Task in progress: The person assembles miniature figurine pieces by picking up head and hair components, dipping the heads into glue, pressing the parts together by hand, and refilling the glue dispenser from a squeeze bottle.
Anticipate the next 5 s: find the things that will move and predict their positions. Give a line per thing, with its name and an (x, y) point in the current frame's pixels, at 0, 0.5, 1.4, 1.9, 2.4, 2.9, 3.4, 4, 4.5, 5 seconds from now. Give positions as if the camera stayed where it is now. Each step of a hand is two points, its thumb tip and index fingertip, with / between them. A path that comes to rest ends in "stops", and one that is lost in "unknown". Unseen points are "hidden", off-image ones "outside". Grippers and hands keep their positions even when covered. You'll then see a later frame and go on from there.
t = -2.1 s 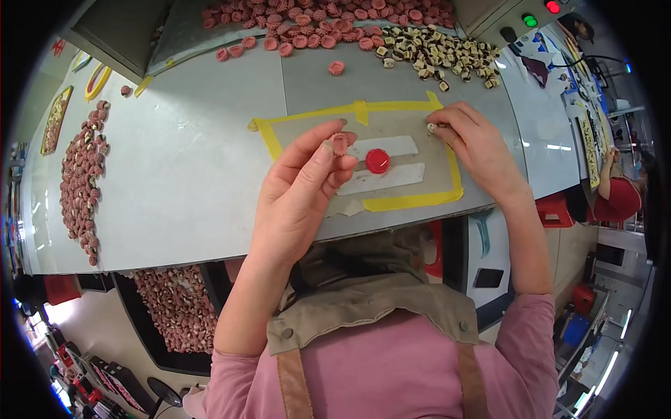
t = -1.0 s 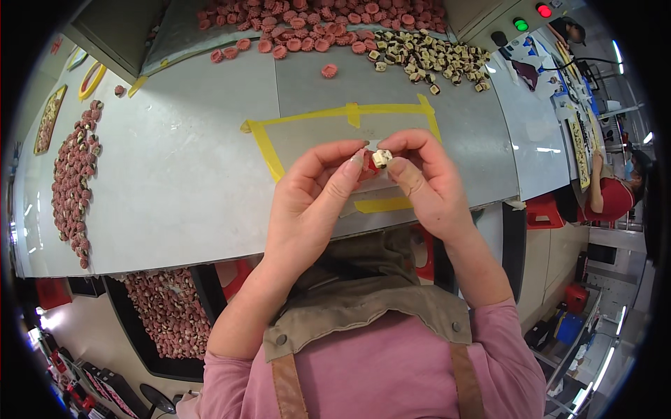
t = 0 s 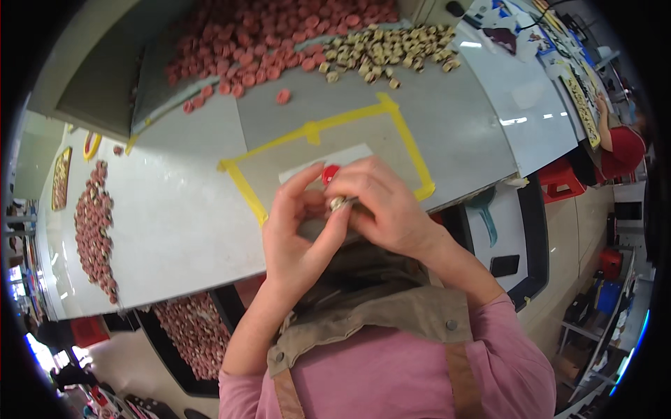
pink figurine hair piece: hidden hidden (231, 125) (259, 222) (249, 219) (254, 227) (313, 198) (315, 217) (254, 204) (106, 178)
cream and brown figurine head: hidden hidden (402, 151) (355, 176) (291, 205) (290, 208) (319, 200) (323, 217) (258, 203) (106, 181)
left hand: (343, 211)/(316, 165) (185, 155)/(179, 132) (239, 132)/(234, 121) (273, 200)/(293, 181) (271, 210)/(277, 181) (280, 214)/(289, 189) (302, 212)/(301, 195) (338, 225)/(298, 174) (250, 216)/(245, 192) (250, 130)/(235, 112)
right hand: (340, 206)/(336, 186) (406, 92)/(405, 79) (394, 175)/(394, 148) (385, 172)/(375, 161) (331, 197)/(324, 186) (332, 200)/(324, 185) (320, 214)/(322, 192) (326, 224)/(324, 204) (380, 178)/(378, 152) (416, 87)/(415, 75)

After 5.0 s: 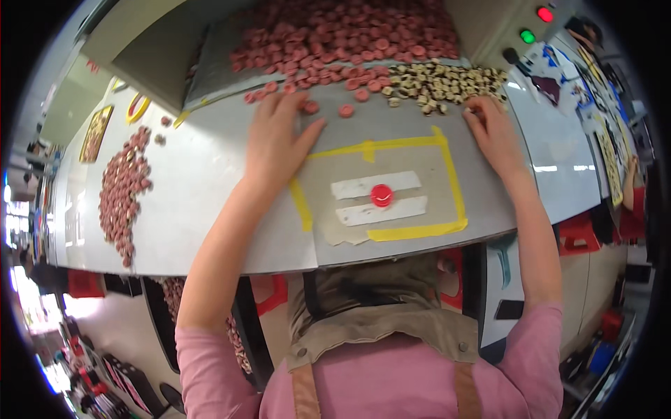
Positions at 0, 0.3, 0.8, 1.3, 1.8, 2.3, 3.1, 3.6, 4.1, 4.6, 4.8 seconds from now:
pink figurine hair piece: (310, 107) (305, 121) (341, 205) (353, 207) (348, 199) (354, 200) (366, 207) (373, 220) (371, 222) (184, 176) (184, 176)
cream and brown figurine head: (469, 110) (435, 167) (431, 176) (420, 176) (370, 201) (372, 200) (375, 204) (381, 219) (378, 221) (187, 180) (187, 180)
left hand: (312, 123)/(301, 103) (313, 127)/(305, 116) (353, 212)/(352, 186) (345, 207)/(356, 184) (332, 202)/(347, 179) (340, 204)/(348, 184) (361, 206)/(368, 192) (364, 221)/(361, 189) (378, 234)/(359, 186) (248, 159)/(243, 134) (302, 127)/(302, 106)
right hand: (469, 116)/(470, 105) (439, 173)/(437, 159) (446, 178)/(438, 163) (444, 173)/(441, 161) (392, 201)/(383, 188) (388, 201)/(380, 188) (387, 206)/(376, 191) (373, 232)/(375, 202) (376, 227)/(373, 209) (438, 125)/(435, 107) (436, 121)/(433, 110)

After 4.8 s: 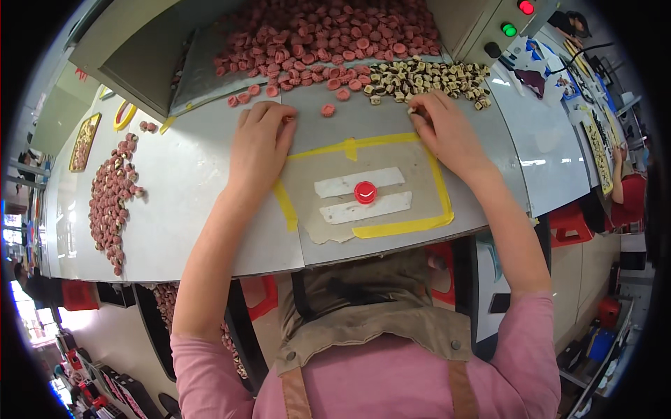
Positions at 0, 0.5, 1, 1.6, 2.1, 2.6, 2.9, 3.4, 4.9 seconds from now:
pink figurine hair piece: (285, 118) (330, 190) (332, 194) (331, 197) (325, 197) (326, 197) (334, 199) (342, 198) hidden
cream and brown figurine head: (412, 109) (417, 142) (418, 153) (417, 163) (359, 195) (353, 201) (358, 193) (347, 198) hidden
left hand: (287, 128)/(287, 108) (330, 199)/(332, 172) (319, 203)/(332, 173) (321, 203)/(330, 177) (316, 203)/(326, 178) (319, 205)/(327, 178) (320, 202)/(333, 183) (333, 205)/(342, 185) (253, 201)/(245, 186)
right hand: (418, 118)/(415, 107) (423, 150)/(415, 134) (426, 160)/(419, 148) (428, 170)/(425, 157) (375, 201)/(369, 182) (367, 203)/(361, 191) (372, 195)/(367, 184) (355, 206)/(353, 189) (358, 226)/(365, 214)

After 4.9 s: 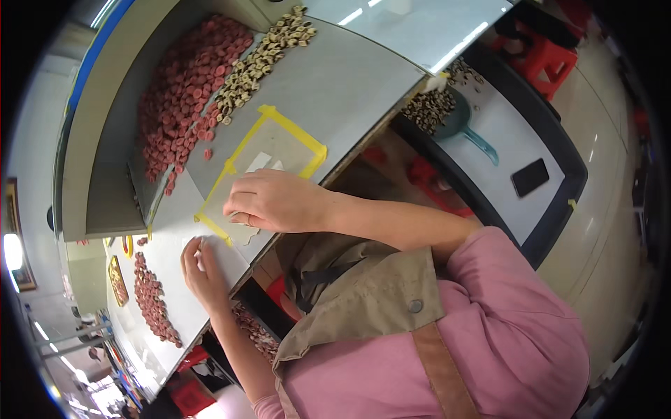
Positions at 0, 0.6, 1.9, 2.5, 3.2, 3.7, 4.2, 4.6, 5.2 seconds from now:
pink figurine hair piece: (208, 154) (208, 154) (199, 225) (228, 217) (225, 215) (228, 214) (234, 216) (253, 217) (161, 267)
cream and brown figurine head: hidden hidden (264, 143) (260, 148) (249, 194) (245, 192) (231, 216) (252, 216) (161, 264)
left hand: (202, 246)/(196, 240) (173, 244)/(159, 235) (188, 224)/(196, 213) (211, 225)/(219, 204) (213, 225)/(216, 205) (214, 224)/(219, 206) (225, 224)/(226, 208) (252, 222)/(219, 199) (164, 265)/(158, 260)
right hand: (239, 221)/(234, 211) (243, 221)/(245, 213) (266, 149)/(259, 141) (267, 145)/(258, 142) (258, 192)/(249, 188) (254, 193)/(245, 187) (238, 221)/(226, 210) (258, 225)/(239, 212) (253, 105)/(244, 95)

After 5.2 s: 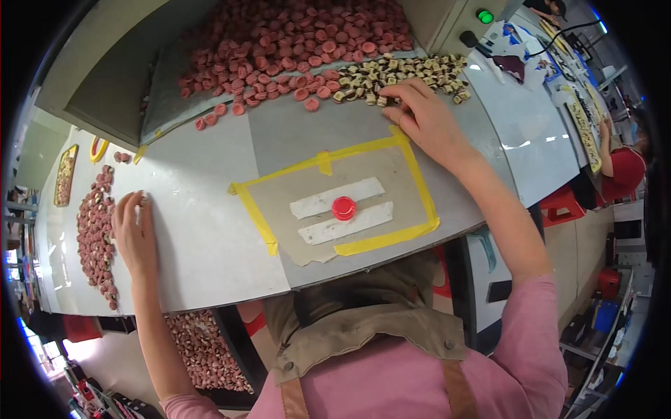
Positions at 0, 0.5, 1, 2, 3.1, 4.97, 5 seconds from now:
pink figurine hair piece: hidden (198, 131) (295, 223) (308, 222) (326, 227) hidden hidden
cream and brown figurine head: (383, 102) (399, 159) (399, 176) (344, 207) (332, 228) hidden hidden
cream and brown figurine head: hidden (408, 115) (408, 115) (408, 115) (408, 115) (396, 182) (400, 181)
left hand: (145, 205)/(139, 193) (204, 134)/(201, 125) (289, 235)/(294, 203) (294, 229)/(304, 201) (320, 240)/(319, 217) (295, 136)/(294, 123) (286, 145)/(288, 132)
right hand: (393, 114)/(391, 96) (411, 163)/(404, 155) (409, 179)/(401, 168) (355, 213)/(348, 200) (332, 244)/(338, 221) (408, 179)/(406, 171) (410, 178)/(408, 170)

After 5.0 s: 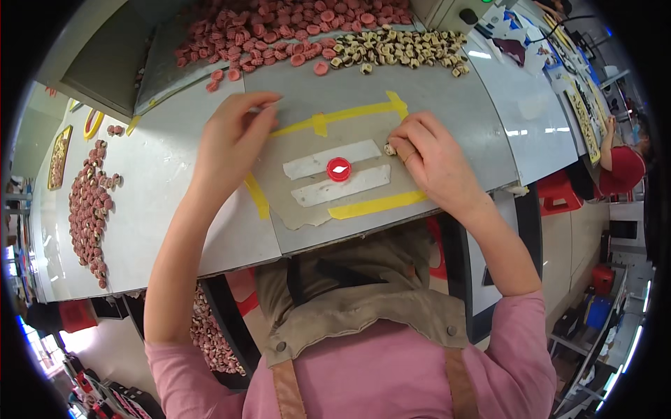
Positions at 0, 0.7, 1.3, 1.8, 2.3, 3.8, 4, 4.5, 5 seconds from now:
pink figurine hair piece: (255, 113) (248, 186) (288, 192) (299, 190) (308, 192) (254, 190) hidden hidden hidden
cream and brown figurine head: (390, 149) (343, 168) (337, 175) (337, 172) (318, 191) (259, 190) hidden hidden hidden
pink figurine hair piece: (321, 68) (321, 68) (321, 68) (321, 68) (321, 68) (321, 68) (321, 68) (314, 84) (281, 183)
cream and brown figurine head: hidden hidden hidden hidden hidden hidden hidden (387, 92) (405, 149)
left hand: (272, 112)/(275, 100) (239, 178)/(253, 154) (284, 200)/(287, 166) (286, 194)/(298, 170) (296, 192)/(308, 173) (257, 197)/(248, 172) (156, 174)/(152, 157) (320, 87)/(318, 74) (274, 184)/(282, 175)
right hand: (401, 145)/(398, 137) (355, 174)/(349, 159) (348, 179)/(343, 168) (349, 178)/(342, 167) (329, 193)/(316, 180) (368, 173)/(369, 141) (389, 102)/(388, 81) (387, 99)/(390, 89) (413, 157)/(406, 142)

